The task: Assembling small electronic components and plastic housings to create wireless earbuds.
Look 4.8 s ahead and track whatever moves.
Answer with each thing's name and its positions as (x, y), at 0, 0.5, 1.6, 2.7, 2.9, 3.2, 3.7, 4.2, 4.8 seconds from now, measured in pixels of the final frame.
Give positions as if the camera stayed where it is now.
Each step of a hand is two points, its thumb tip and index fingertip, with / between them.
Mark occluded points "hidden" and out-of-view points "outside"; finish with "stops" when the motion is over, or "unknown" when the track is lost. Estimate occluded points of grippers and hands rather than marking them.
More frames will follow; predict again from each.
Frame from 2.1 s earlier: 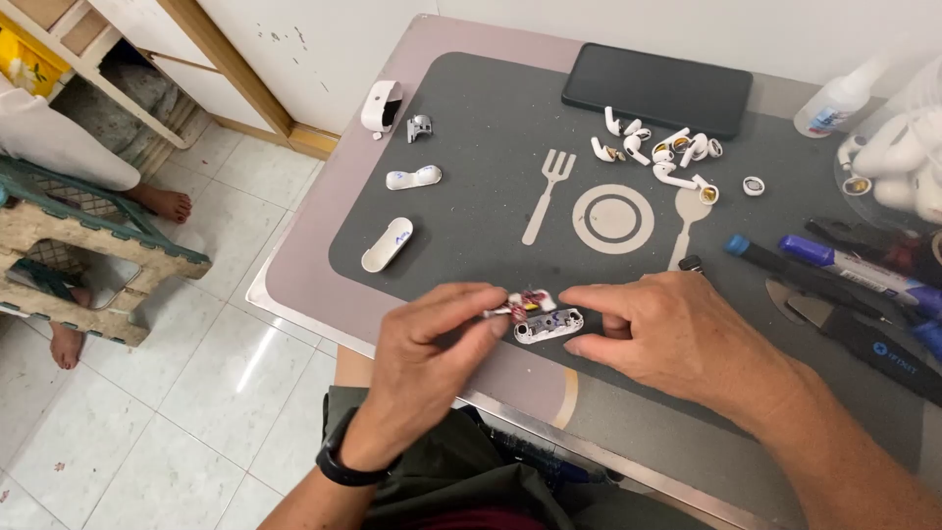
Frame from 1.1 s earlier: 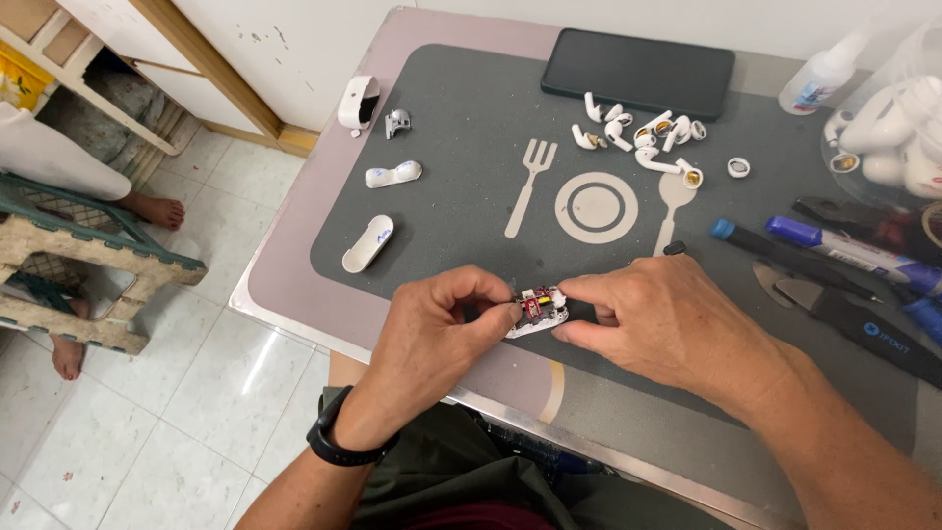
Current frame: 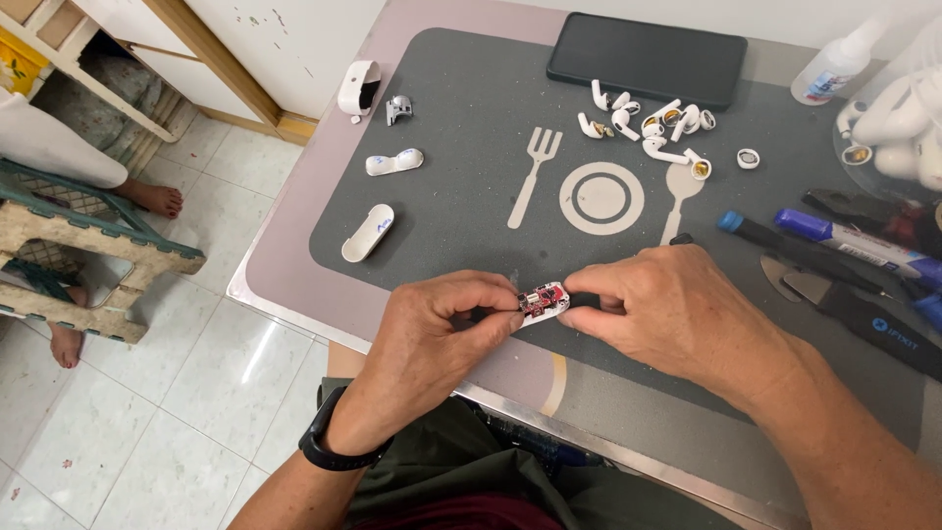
white plastic inner frame of earbud case: (545, 308) (545, 309) (538, 310) (546, 317) (545, 316) (534, 314) (527, 308) stops
red circuit board with battery: (540, 300) (542, 301) (539, 300) (544, 313) (541, 311) (533, 314) (529, 309) (530, 307) (516, 305)
left hand: (519, 317)/(527, 319) (525, 315)/(537, 313) (499, 301)/(524, 293) (556, 336)/(553, 309) (559, 329)/(552, 302) (550, 336)/(546, 308) (517, 335)/(543, 295) (520, 332)/(542, 294) (508, 331)/(530, 289)
right hand: (573, 307)/(598, 320) (572, 304)/(612, 313) (575, 316)/(585, 317) (583, 317)/(625, 342) (559, 335)/(601, 342) (551, 328)/(582, 343) (526, 349)/(562, 301) (512, 328)/(559, 307) (525, 326)/(556, 296)

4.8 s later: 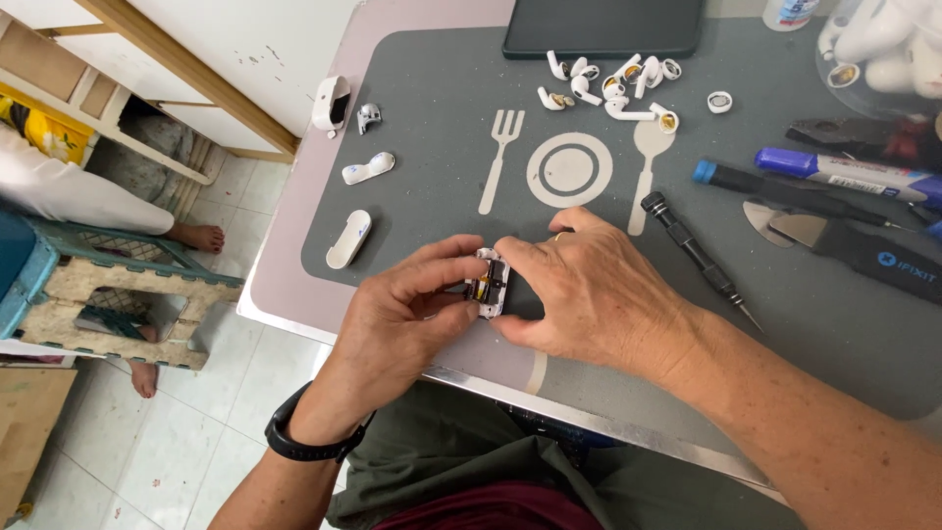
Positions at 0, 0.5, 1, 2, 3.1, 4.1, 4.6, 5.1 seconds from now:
white plastic inner frame of earbud case: (493, 284) (495, 284) (497, 283) (498, 289) (473, 283) stops
left hand: (476, 312)/(491, 268) (474, 309)/(502, 276) (487, 306)/(491, 270) (489, 283)/(499, 269) (455, 289)/(467, 258) (468, 297)/(461, 252) (466, 296)/(462, 251) (472, 301)/(452, 247)
right hand: (499, 306)/(521, 272) (507, 302)/(517, 263) (501, 299)/(517, 268) (507, 320)/(539, 288) (509, 276)/(476, 251) (494, 284)/(478, 254) (490, 277)/(481, 256) (486, 282)/(478, 255)

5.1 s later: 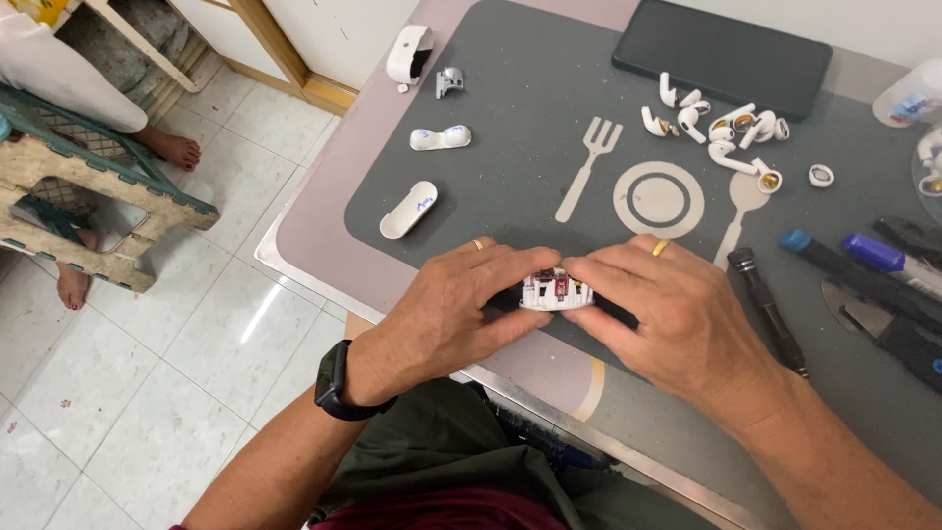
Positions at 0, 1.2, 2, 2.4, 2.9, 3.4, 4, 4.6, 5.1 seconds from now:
white plastic inner frame of earbud case: (556, 296) (608, 303) (596, 305) (596, 287) (574, 295) (566, 300) (587, 282) (583, 299) (587, 300)
red circuit board with battery: (558, 283) (606, 288) (596, 291) (593, 276) (567, 284) (559, 299) (583, 277) (582, 286) (585, 288)
left hand: (549, 313)/(554, 255) (575, 325)/(585, 273) (572, 314)/(583, 273) (570, 311)/(567, 276) (569, 286)/(587, 274) (564, 282)/(574, 288) (582, 340)/(606, 240) (575, 311)/(573, 265) (566, 298)/(582, 263)
right hand: (564, 297)/(571, 268) (593, 327)/(590, 253) (595, 331)/(596, 260) (604, 307)/(608, 240) (578, 319)/(580, 230) (578, 318)/(578, 248) (592, 297)/(595, 237) (593, 312)/(600, 258) (607, 296)/(605, 270)

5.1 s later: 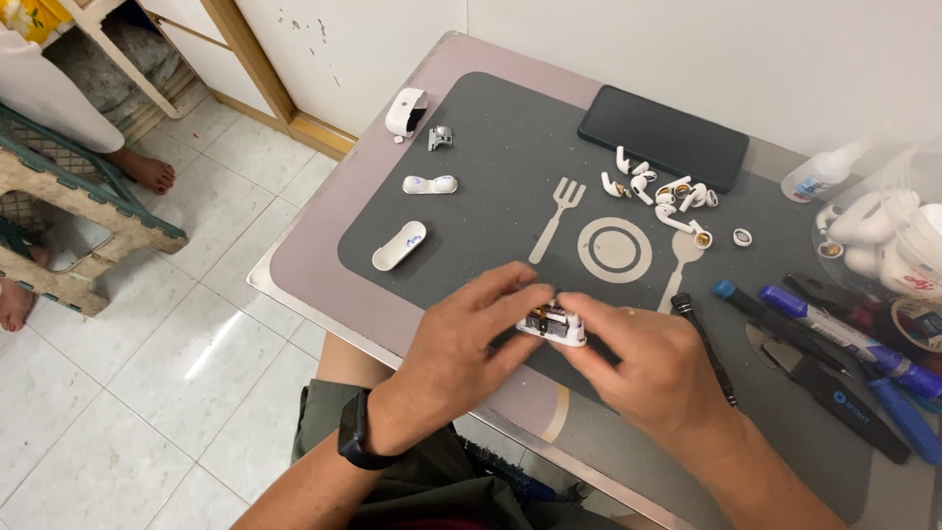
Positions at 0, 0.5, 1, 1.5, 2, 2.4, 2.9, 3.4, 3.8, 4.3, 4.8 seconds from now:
white plastic inner frame of earbud case: (552, 328) (522, 322) (526, 335) (541, 327) (538, 326) (543, 328) (545, 327) (557, 314) (562, 309) (561, 313) (547, 319)
red circuit board with battery: (551, 318) (525, 310) (531, 323) (541, 316) (529, 318) (535, 319) (535, 316) (548, 306) stops
left hand: (534, 326)/(549, 295) (530, 337)/(542, 296) (537, 352)/(546, 304) (538, 354)/(546, 298) (526, 319)/(528, 295) (534, 325)/(538, 302) (540, 321)/(539, 311) (533, 316)/(544, 293) (533, 322)/(547, 289) (549, 354)/(544, 290) (541, 325)/(552, 294)
right hand: (569, 325)/(568, 302) (540, 352)/(553, 277) (561, 335)/(558, 307) (574, 320)/(567, 291) (553, 343)/(557, 288) (557, 337)/(556, 292) (558, 334)/(557, 293) (571, 319)/(562, 282) (573, 316)/(567, 280) (578, 318)/(572, 273) (571, 315)/(549, 288)

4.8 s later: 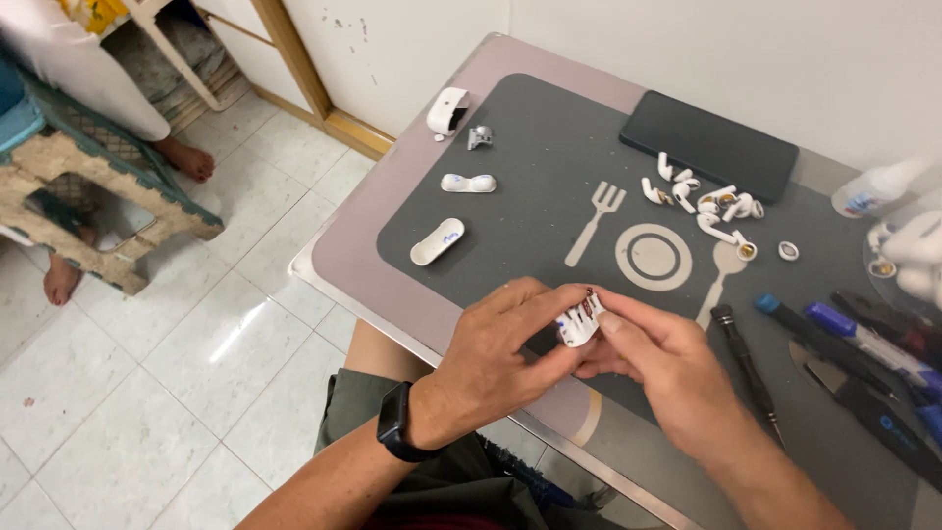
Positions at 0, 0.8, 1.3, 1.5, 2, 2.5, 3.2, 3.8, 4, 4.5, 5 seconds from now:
white plastic inner frame of earbud case: (580, 322) (590, 324) (597, 328) (593, 328) (594, 326) (614, 308) (592, 317) (583, 327) (580, 329) (577, 332) (579, 337)
red circuit board with battery: (583, 312) (581, 328) (589, 326) (585, 325) (595, 312) (605, 298) (583, 308) (575, 316) (573, 319) (569, 321) (564, 322)
left hand: (575, 328)/(589, 298) (600, 331)/(587, 284) (584, 321)/(599, 286) (583, 323)/(598, 296) (580, 328)/(603, 295) (570, 322)/(590, 274) (576, 322)/(588, 293) (575, 330)/(591, 306) (578, 328)/(584, 330) (575, 330)/(577, 333) (561, 327)/(571, 351)
right hand: (604, 321)/(581, 292) (618, 307)/(573, 367) (623, 307)/(566, 351) (617, 309)/(568, 354) (610, 327)/(581, 305) (583, 340)/(634, 269) (567, 339)/(617, 290) (564, 357)/(605, 299) (560, 363)/(602, 297) (561, 364)/(597, 296) (561, 385)/(599, 281)

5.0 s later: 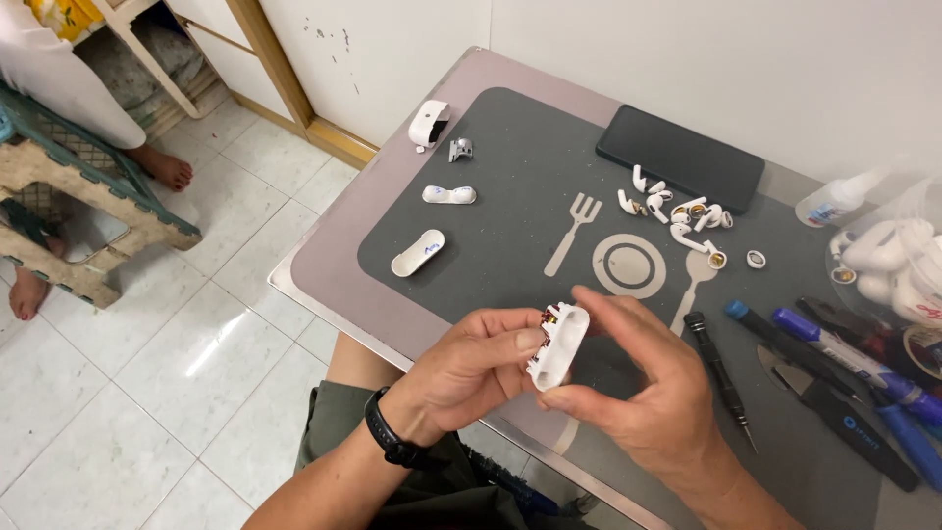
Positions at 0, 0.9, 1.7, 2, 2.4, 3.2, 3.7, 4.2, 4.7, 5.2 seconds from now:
white plastic inner frame of earbud case: (559, 347) (580, 338) (574, 336) (573, 337) (570, 337) (571, 342) (572, 348) (584, 342) (593, 343) (579, 353)
red circuit board with battery: (545, 333) hidden (583, 342) (583, 343) (580, 341) (578, 348) (579, 360) (590, 352) (598, 356) (574, 341)
left hand: (541, 338)/(551, 361) (561, 323)/(579, 337) (558, 321)/(598, 331) (560, 320)/(595, 335) (556, 317)/(592, 334) (560, 325)/(598, 329) (567, 323)/(603, 364) (573, 321)/(600, 351) (581, 324)/(614, 333) (588, 363)/(572, 314)
right hand: (543, 395)/(578, 292) (554, 355)/(610, 308) (537, 360)/(605, 307) (536, 359)/(604, 304) (538, 355)/(600, 305) (606, 348)/(594, 305) (614, 345)/(582, 317) (582, 374)/(572, 297) (580, 382)/(571, 365) (580, 386)/(564, 321)

